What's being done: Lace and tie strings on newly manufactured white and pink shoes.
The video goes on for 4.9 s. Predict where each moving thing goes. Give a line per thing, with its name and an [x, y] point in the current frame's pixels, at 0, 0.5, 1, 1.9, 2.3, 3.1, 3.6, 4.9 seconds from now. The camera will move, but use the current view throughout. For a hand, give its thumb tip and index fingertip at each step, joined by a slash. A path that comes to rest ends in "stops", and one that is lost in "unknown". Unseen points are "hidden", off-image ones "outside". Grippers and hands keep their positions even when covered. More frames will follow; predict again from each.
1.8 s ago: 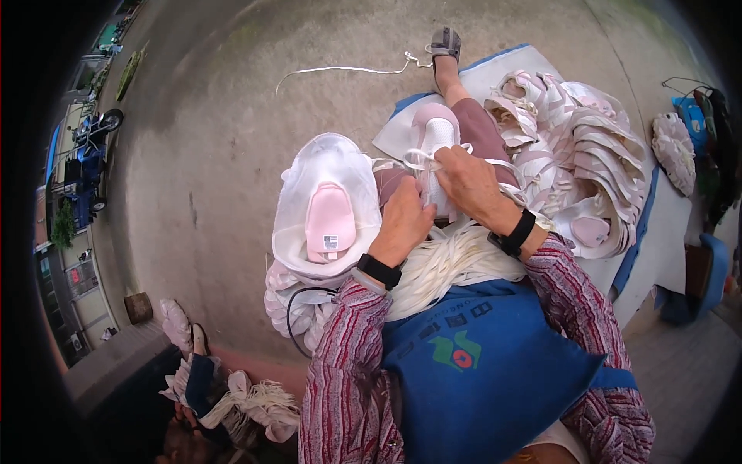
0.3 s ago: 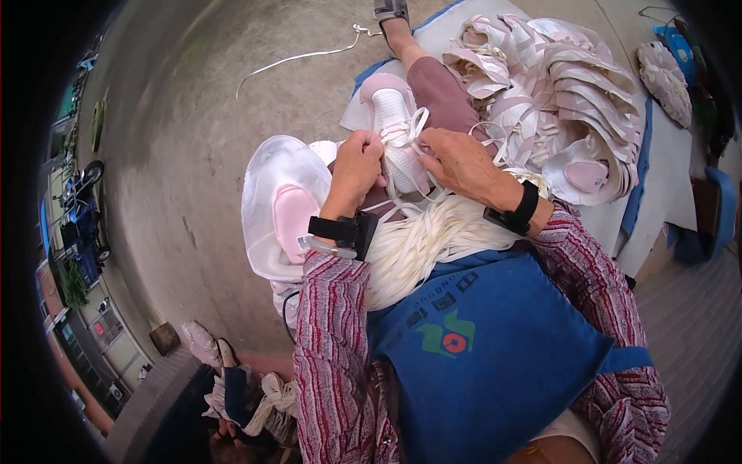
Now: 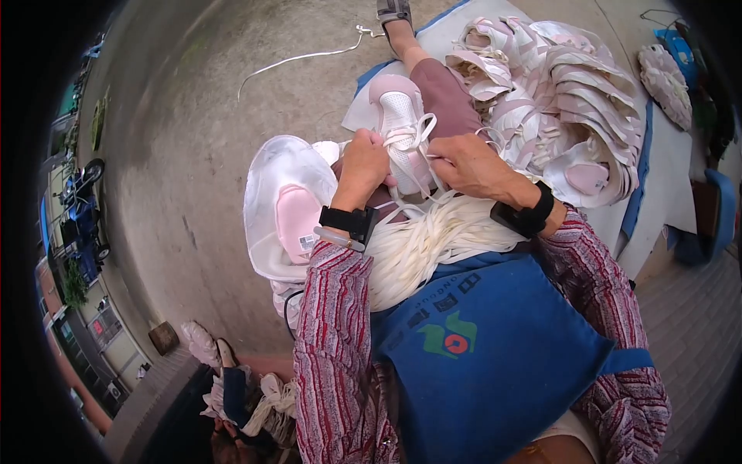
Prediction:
white shoelace: [412, 135] [422, 151] [407, 137] [417, 135] [423, 138] [414, 146] [415, 141] [406, 131]
left hand: [383, 142]/[384, 144] [416, 103]/[382, 85] [387, 121]/[365, 112] [404, 129]/[402, 123] [410, 144]/[410, 135] [412, 163]/[425, 128] [402, 150]/[406, 119] [409, 169]/[389, 137]
right hand: [439, 162]/[442, 162] [485, 264]/[486, 258] [424, 141]/[422, 130] [424, 128]/[420, 120] [438, 143]/[441, 135] [430, 177]/[426, 169] [437, 147]/[435, 143] [425, 170]/[431, 166]

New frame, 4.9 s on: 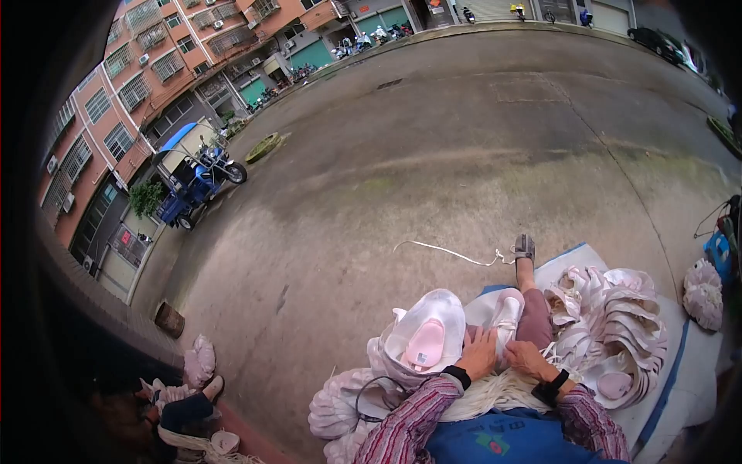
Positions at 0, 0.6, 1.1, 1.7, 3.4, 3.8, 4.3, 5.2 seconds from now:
white shoelace: [504, 328] [506, 334] [497, 349] [500, 335] [503, 351] [500, 342] [503, 342] [494, 341]
left hand: [495, 353]/[493, 329] [491, 355]/[493, 338] [500, 343]/[498, 351] [487, 354]/[490, 364] [499, 383]/[498, 391] [494, 357]/[497, 364] [494, 360]/[497, 367] [476, 366]/[475, 360]
right hand: [506, 355]/[509, 355] [512, 365]/[521, 364] [477, 386]/[478, 394] [535, 371]/[533, 377] [514, 344]/[520, 338] [511, 352]/[516, 342] [518, 352]/[518, 340] [520, 349]/[521, 338]

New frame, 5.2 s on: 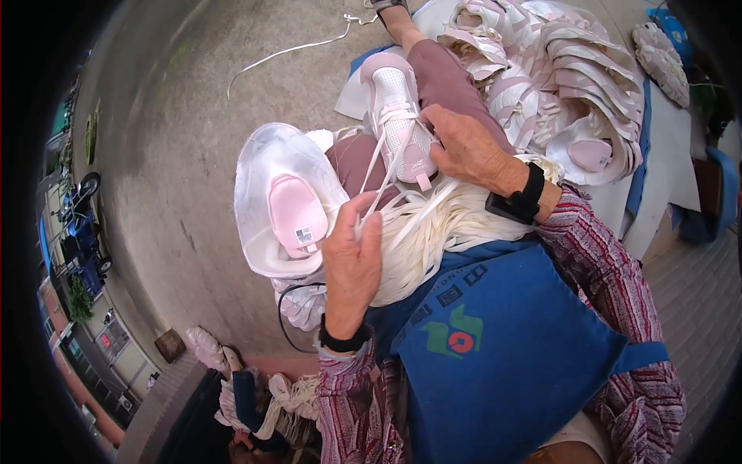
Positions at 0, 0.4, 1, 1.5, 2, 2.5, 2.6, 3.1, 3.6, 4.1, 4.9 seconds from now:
white and pink shoe upper: [398, 118] [395, 119] [380, 123] [376, 129] [372, 124] [395, 115] [397, 116] [395, 122] [406, 116] [397, 122] [396, 121]
white shoelace: [386, 157] [365, 155] [409, 162] [415, 150] [375, 170] [379, 148] [382, 138] [380, 139] [401, 124] [411, 127] [402, 134]
left hand: [378, 214]/[372, 201] [312, 199]/[327, 207] [458, 248]/[450, 266] [439, 240]/[441, 258] [320, 254]/[335, 269] [274, 250]/[291, 265] [241, 265]/[257, 281] [165, 330]/[164, 327] [221, 254]/[220, 231] [379, 139]/[376, 137] [351, 137]/[348, 126]
right hand: [438, 141]/[431, 124] [433, 146]/[424, 124] [424, 153]/[410, 158] [428, 145]/[415, 156] [422, 162]/[413, 173] [433, 161]/[426, 174] [450, 146]/[444, 160] [485, 121]/[485, 137] [506, 87]/[506, 92] [493, 94]/[490, 86] [458, 141]/[463, 148]

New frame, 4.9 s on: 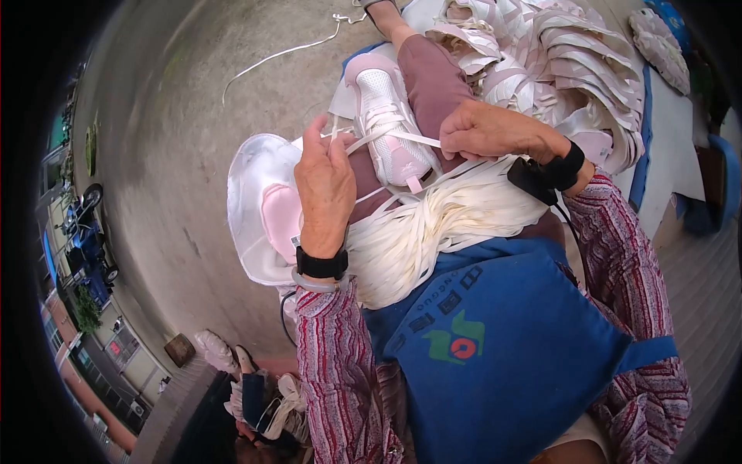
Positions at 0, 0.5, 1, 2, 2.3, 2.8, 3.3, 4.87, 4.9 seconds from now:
white shoelace: [394, 132] [397, 125] [395, 125] [388, 125] [391, 124] [390, 123] [387, 123] [379, 127] [377, 127]
left hand: [341, 138]/[339, 126] [361, 160]/[358, 160] [358, 142]/[362, 148] [361, 143]/[365, 152] [359, 144]/[365, 154] [364, 143]/[367, 150] [364, 142]/[361, 148] [386, 157]/[367, 148] [385, 157]/[367, 149]
right hand: [453, 137]/[460, 144] [456, 156]/[453, 150] [470, 141]/[474, 138] [433, 126]/[428, 121] [429, 125]/[432, 126] [427, 122]/[427, 123] [421, 127]/[424, 124] [416, 146]/[416, 140] [414, 158]/[413, 152]

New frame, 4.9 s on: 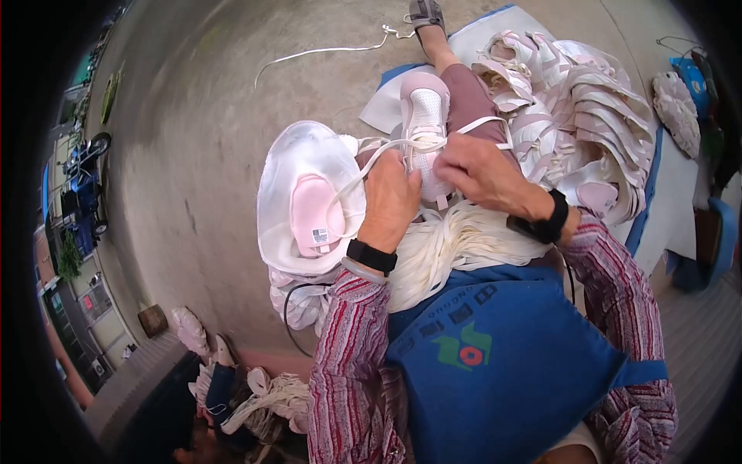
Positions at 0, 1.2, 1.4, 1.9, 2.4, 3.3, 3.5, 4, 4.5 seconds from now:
white and pink shoe upper: [427, 137] [431, 116] [421, 129] [425, 139] [422, 136] [427, 139] stops
white shoelace: [416, 144] [446, 134] [432, 144] [431, 152] [421, 146] [428, 146] [431, 145] [433, 144] [427, 142]
left hand: [416, 173]/[400, 162] [411, 158]/[411, 149] [407, 165]/[401, 156] [416, 182]/[417, 171] [468, 251]/[466, 246] [418, 230]/[415, 235] [411, 212]/[410, 213] [403, 183]/[402, 184] [415, 174]/[410, 169]
right hand: [447, 179]/[446, 173] [427, 157]/[429, 152] [410, 170]/[417, 159] [433, 186]/[438, 184] [482, 178]/[477, 175] [474, 159]/[473, 163] [483, 153]/[484, 163] [490, 151]/[477, 155] [454, 162]/[444, 148]

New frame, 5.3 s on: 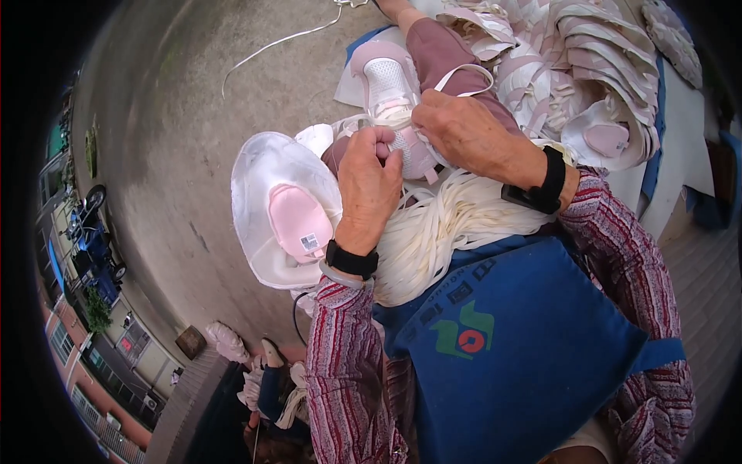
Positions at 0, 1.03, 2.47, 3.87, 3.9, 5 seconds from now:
white shoelace: [397, 117] [393, 115] [403, 117] [408, 102] [409, 102] [397, 116]
left hand: [395, 155]/[388, 138] [384, 151]/[385, 133] [402, 146]/[398, 124] [399, 134]/[396, 126] [399, 135]/[396, 126] [403, 144]/[398, 138]
right hand: [424, 131]/[425, 124] [425, 127]/[427, 122] [419, 122]/[411, 117] [425, 125]/[426, 120] [424, 124]/[424, 119] [422, 132]/[417, 122]

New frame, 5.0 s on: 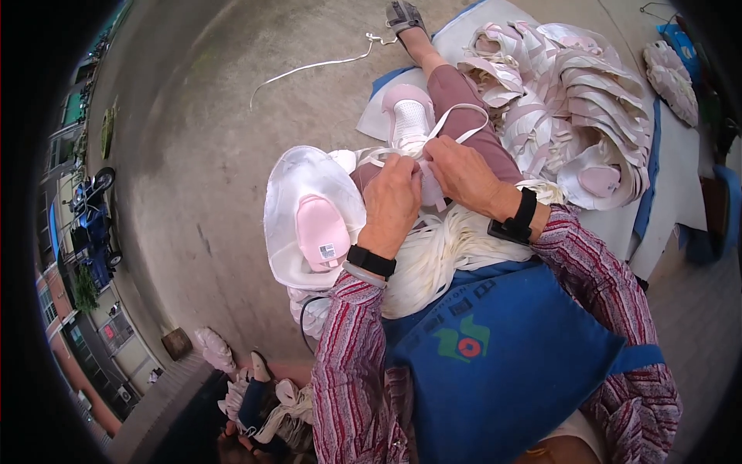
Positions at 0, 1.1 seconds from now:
white shoelace: [415, 148] [416, 189]
left hand: [418, 174]/[414, 168] [421, 196]/[417, 208]
right hand: [435, 165]/[432, 156] [369, 394]/[377, 377]

